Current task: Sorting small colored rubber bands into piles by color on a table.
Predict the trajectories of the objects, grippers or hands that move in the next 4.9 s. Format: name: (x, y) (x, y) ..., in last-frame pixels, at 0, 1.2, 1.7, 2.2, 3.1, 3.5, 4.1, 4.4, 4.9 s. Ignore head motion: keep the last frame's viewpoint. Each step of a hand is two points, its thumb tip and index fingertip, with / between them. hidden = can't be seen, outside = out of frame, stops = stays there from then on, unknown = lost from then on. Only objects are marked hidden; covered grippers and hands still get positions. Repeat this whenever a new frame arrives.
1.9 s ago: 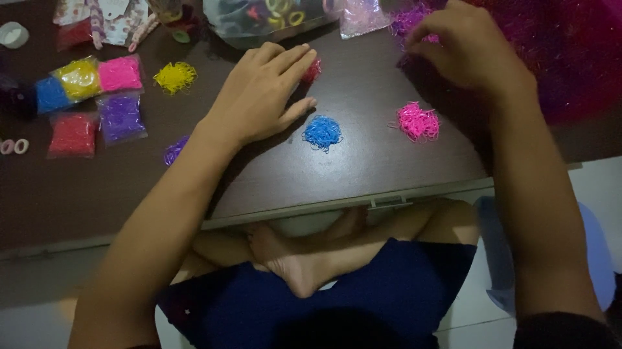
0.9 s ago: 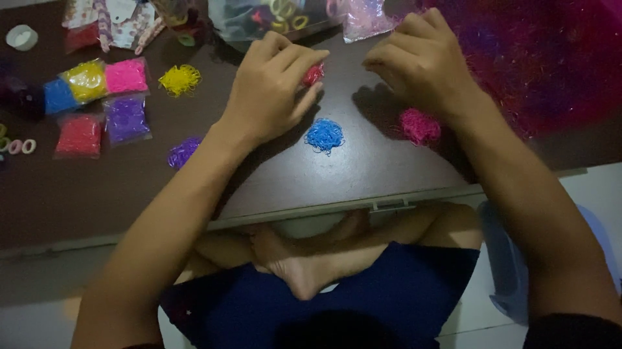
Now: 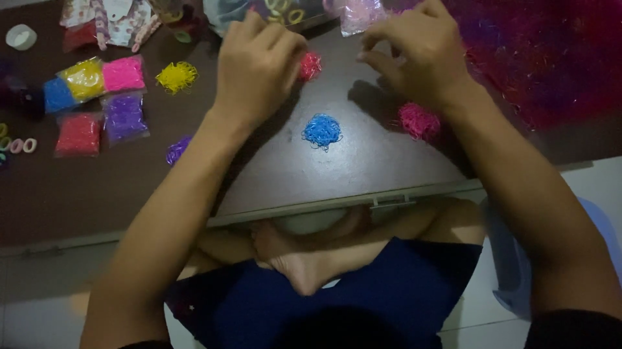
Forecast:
left hand: (301, 44)/(298, 43) (278, 65)/(277, 60) (378, 234)/(401, 209) unknown

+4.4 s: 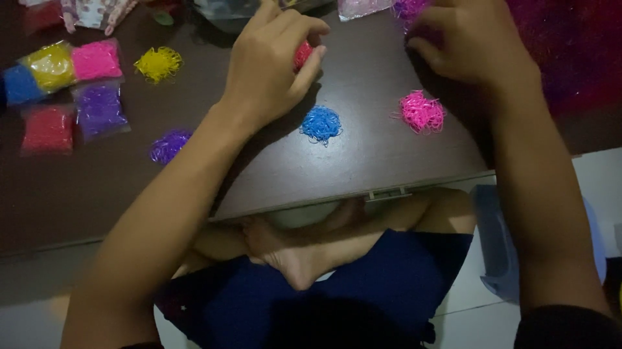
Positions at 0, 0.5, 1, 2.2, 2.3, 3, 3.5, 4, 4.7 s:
small blue rubber band: hidden hidden hidden (395, 50) (391, 48) (349, 74) (331, 108) hidden hidden
left hand: (320, 45)/(323, 31) (317, 47)/(320, 33) (314, 47)/(318, 33) (314, 48)/(316, 32) (316, 48)/(318, 32) (342, 77)/(338, 73) (315, 97)/(325, 101) (317, 87)/(324, 74) (319, 85)/(323, 68)
right hand: (417, 39)/(417, 26) (433, 16)/(430, 10) (470, 53)/(444, 25) (410, 49)/(405, 34) (403, 52)/(400, 37) (361, 62)/(361, 60) (430, 20)/(424, 9) (401, 31)/(411, 21) (414, 29)/(408, 24)

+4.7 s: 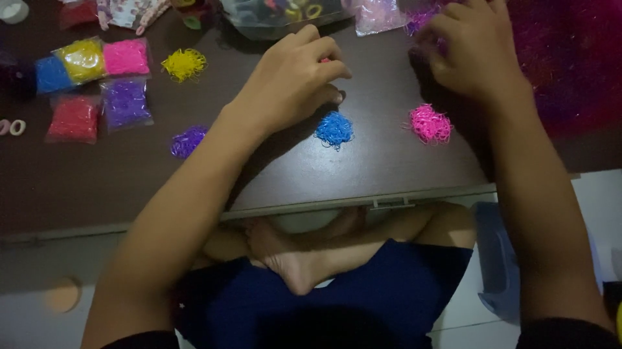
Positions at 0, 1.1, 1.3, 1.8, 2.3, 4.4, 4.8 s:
left hand: (336, 92)/(341, 75) (335, 90)/(342, 75) (334, 89)/(339, 75) (334, 89)/(338, 75) (353, 86)/(347, 67) (200, 132)/(196, 108) (330, 58)/(335, 39)
right hand: (429, 44)/(424, 38) (426, 36)/(429, 30) (419, 44)/(418, 38) (410, 52)/(410, 44) (372, 57)/(381, 62) (467, 17)/outside (488, 42)/(459, 29)

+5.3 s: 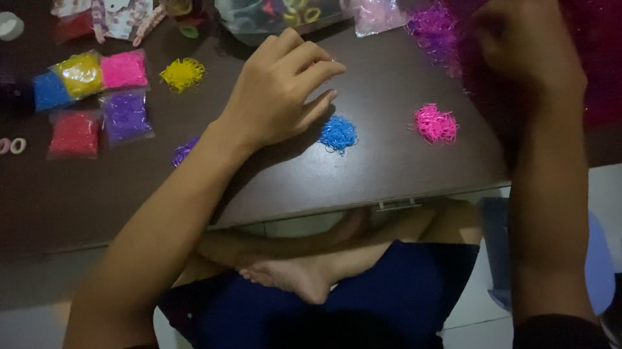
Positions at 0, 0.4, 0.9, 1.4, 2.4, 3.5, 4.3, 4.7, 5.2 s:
right hand: (492, 37)/(479, 23) (517, 58)/(488, 31) (505, 32)/(488, 20) (430, 46)/outside (476, 27)/(487, 1) (469, 36)/(466, 20) (447, 35)/(447, 17) (462, 35)/(456, 16) (459, 40)/(450, 24)

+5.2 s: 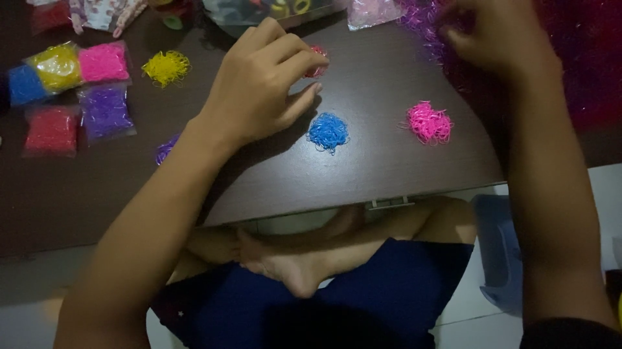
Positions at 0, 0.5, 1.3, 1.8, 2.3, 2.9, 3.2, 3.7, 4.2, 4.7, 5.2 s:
right hand: (453, 34)/(444, 18) (452, 35)/(443, 19) (451, 33)/(446, 18) (449, 36)/(445, 22) (444, 26)/(442, 9) (446, 34)/(440, 22) (432, 49)/(427, 39) (424, 47)/(418, 37) (421, 42)/(420, 28) (421, 40)/(419, 33) (392, 44)/(383, 35)

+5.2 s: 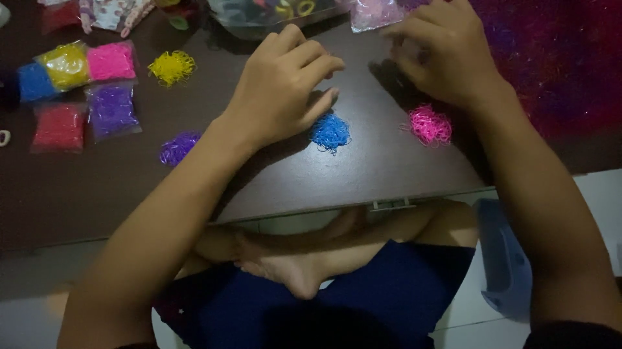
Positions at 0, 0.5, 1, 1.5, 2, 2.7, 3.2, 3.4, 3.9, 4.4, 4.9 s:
small yellow rubber band: hidden hidden hidden (398, 66) (400, 61) (353, 80) (354, 85) (366, 59) (355, 81) hidden hidden
left hand: (332, 80)/(339, 62) (330, 82)/(336, 64) (330, 85)/(336, 65) (331, 85)/(337, 66) (330, 86)/(337, 67) (347, 84)/(344, 75) (350, 82)/(343, 81) (316, 54)/(313, 50) (348, 83)/(344, 78) (168, 24)/(161, 9) (170, 52)/(165, 36)
right hand: (398, 45)/(389, 35) (412, 54)/(410, 47) (414, 56)/(414, 48) (409, 66)/(401, 54) (411, 61)/(412, 51) (363, 71)/(371, 75) (356, 83)/(363, 87) (373, 50)/(377, 62) (355, 78)/(363, 87) (413, 24)/(414, 20) (398, 53)/(403, 46)

